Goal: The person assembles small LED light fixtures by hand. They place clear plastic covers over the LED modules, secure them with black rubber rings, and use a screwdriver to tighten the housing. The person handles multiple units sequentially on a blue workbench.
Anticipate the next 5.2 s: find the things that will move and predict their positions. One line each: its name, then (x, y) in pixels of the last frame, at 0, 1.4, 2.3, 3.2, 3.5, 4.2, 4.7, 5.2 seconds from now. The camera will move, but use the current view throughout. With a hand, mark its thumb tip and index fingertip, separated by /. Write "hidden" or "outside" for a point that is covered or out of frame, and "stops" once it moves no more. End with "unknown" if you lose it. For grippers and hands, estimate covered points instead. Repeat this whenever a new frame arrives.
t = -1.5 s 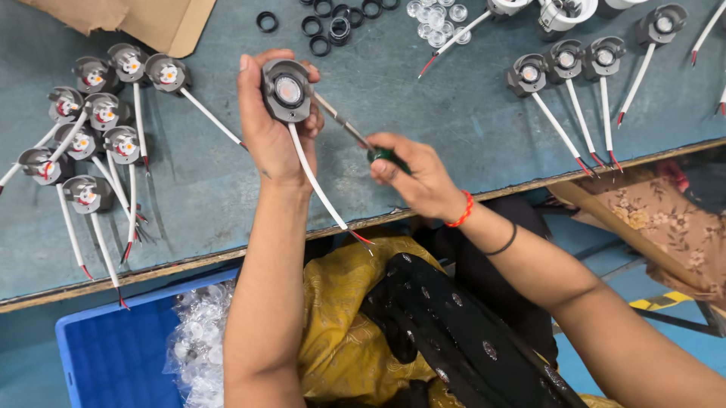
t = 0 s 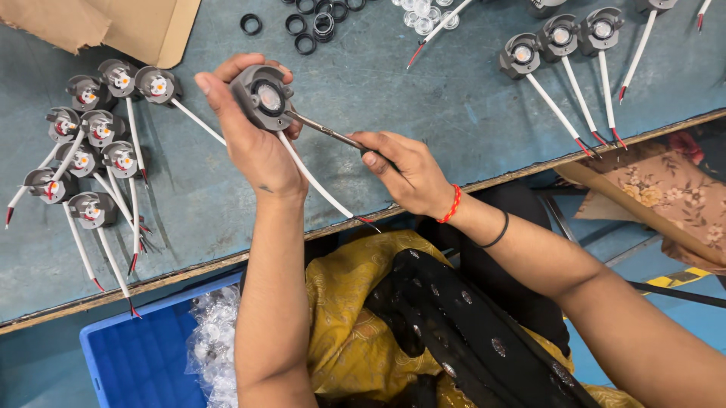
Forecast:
grey LED fixture with white cable: (264, 97) (281, 97) (294, 113) (294, 131) (291, 124) (266, 110) (276, 105) (282, 107)
green-handled screwdriver: (354, 144) (345, 143) (372, 156) (398, 164) (392, 164) (360, 159) (347, 151) (349, 149)
left hand: (197, 84)/(251, 61) (240, 92)/(276, 57) (215, 100)/(294, 82) (212, 104)/(303, 100) (212, 105)/(298, 94) (225, 114)/(258, 84) (253, 111)/(271, 82) (251, 109)/(268, 79)
right hand: (366, 158)/(352, 137) (357, 154)/(340, 138) (385, 165)/(360, 153) (407, 171)/(398, 156) (400, 173)/(392, 155) (369, 170)/(364, 156) (360, 164)/(352, 150) (360, 160)/(350, 148)

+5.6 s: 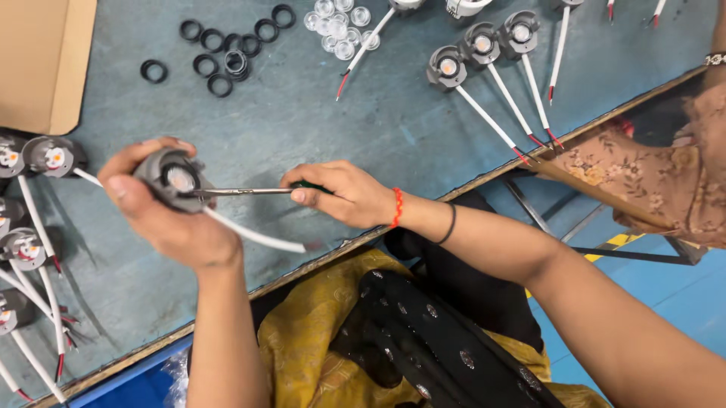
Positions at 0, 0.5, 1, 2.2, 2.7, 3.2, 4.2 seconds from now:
grey LED fixture with white cable: (176, 180) (293, 201) (292, 192) (323, 135) (386, 56) (429, 26) (454, 30)
green-handled screwdriver: (281, 190) (382, 94) (358, 206) (361, 384) (397, 369) (403, 346) (368, 248)
left hand: (102, 180)/(159, 148) (237, 170)/(302, 169) (249, 170)/(294, 165) (315, 120)/(313, 111) (406, 84)/(355, 35) (447, 112)/(420, 40) (365, 202)/(377, 170)
right hand: (298, 191)/(287, 184) (374, 121)/(351, 108) (323, 202)/(320, 179) (340, 392)/(318, 390) (348, 381)/(339, 353) (354, 355)/(348, 330) (342, 249)/(333, 231)

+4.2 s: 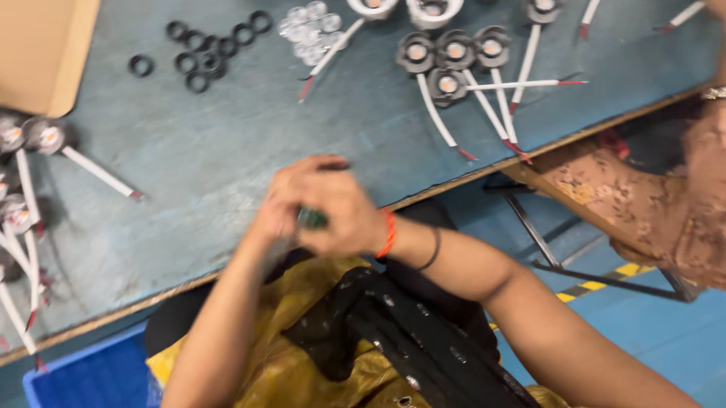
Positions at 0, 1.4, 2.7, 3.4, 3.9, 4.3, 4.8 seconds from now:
green-handled screwdriver: (302, 224) (380, 92) (384, 96) stops
grey LED fixture with white cable: (9, 133) (207, 134) (231, 167) (255, 168) stops
clear plastic lens cover: hidden hidden (324, 135) (324, 135) (324, 135) (329, 145) (325, 151)
left hand: (324, 192)/(338, 165) (216, 167)/(199, 171) (283, 181)/(267, 133) (287, 186)/(284, 142) stops
right hand: (282, 224)/(274, 206) (360, 99)/(357, 86) (319, 152)/(314, 126) (324, 110)/(318, 103) (329, 145)/(323, 118) (333, 140)/(330, 125) (336, 163)/(325, 142)

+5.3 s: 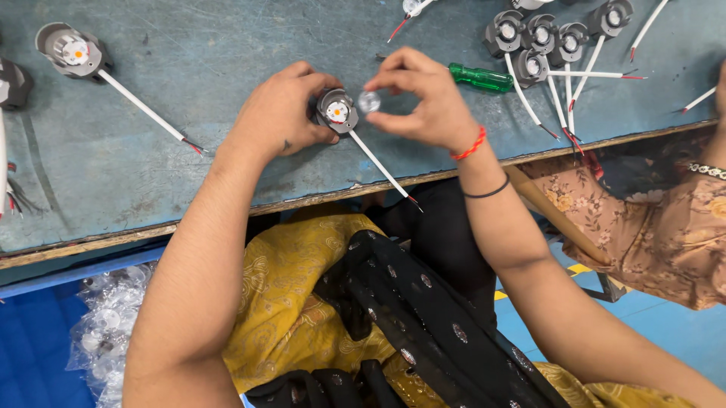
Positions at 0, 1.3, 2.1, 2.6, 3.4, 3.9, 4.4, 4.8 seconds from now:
clear plastic lens cover: (369, 101) (341, 113) (341, 112) (340, 112) (342, 107) stops
black rubber ring: hidden hidden hidden hidden hidden outside (365, 56) (376, 81)
left hand: (332, 145)/(336, 90) (336, 145)/(338, 92) (334, 144)/(338, 93) (335, 144)/(337, 94) (278, 106)/(298, 63) outside (344, 55)/(342, 60) (358, 72)/(361, 82)
right hand: (371, 118)/(370, 90) (373, 121)/(344, 112) (374, 121)/(343, 115) (373, 121)/(341, 115) (391, 104)/(357, 80) (404, 87)/(387, 60) (377, 97)/(393, 50) (368, 102)/(381, 62)

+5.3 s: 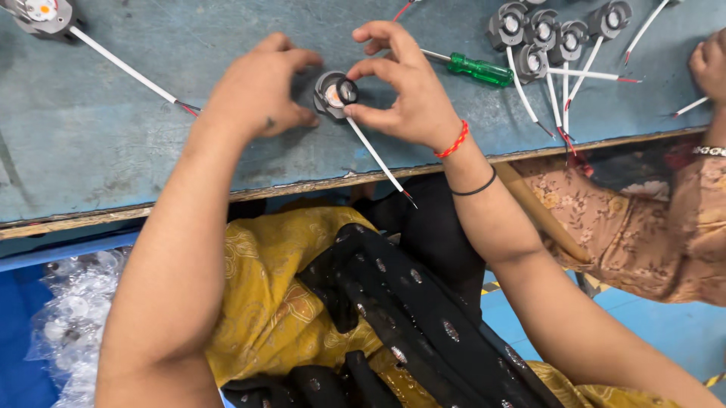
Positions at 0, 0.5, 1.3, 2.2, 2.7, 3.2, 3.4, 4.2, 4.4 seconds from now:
left hand: (311, 124)/(317, 60) (324, 126)/(334, 73) (326, 122)/(339, 71) (329, 121)/(337, 72) (327, 119)/(337, 70) (327, 118)/(336, 70) (329, 120)/(335, 73) stops
right hand: (350, 114)/(354, 78) (348, 118)/(349, 80) (353, 108)/(341, 82) (349, 107)/(333, 85) (353, 105)/(334, 85) (352, 106)/(339, 83) (351, 104)/(341, 80) (353, 103)/(352, 93) (356, 100)/(359, 95)

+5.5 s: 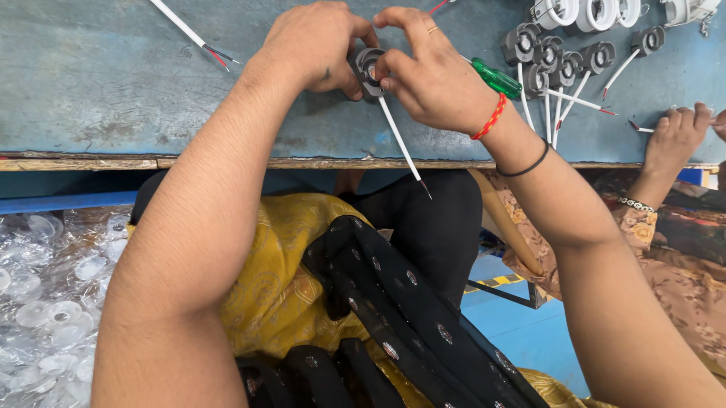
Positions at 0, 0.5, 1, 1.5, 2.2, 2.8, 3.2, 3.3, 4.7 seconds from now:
grey LED fixture with white cable: (370, 71) (373, 72) (374, 71) (375, 72) (375, 74) (376, 72) (375, 73) (375, 73) (386, 80)
clear plastic lens cover: (373, 71) (375, 71) (377, 70) (379, 71) (380, 74) (381, 70) (381, 72) (381, 73) (390, 78)
black rubber ring: (372, 70) (375, 71) (378, 70) (379, 71) (381, 74) (381, 70) (380, 72) (380, 73) (389, 79)
right hand: (387, 84)/(390, 75) (389, 85)/(389, 63) (390, 90)/(388, 60) (391, 87)/(388, 60) (394, 91)/(389, 67) (391, 87)/(399, 63) (393, 83)/(389, 64) (393, 84)/(387, 64) (405, 89)/(410, 85)

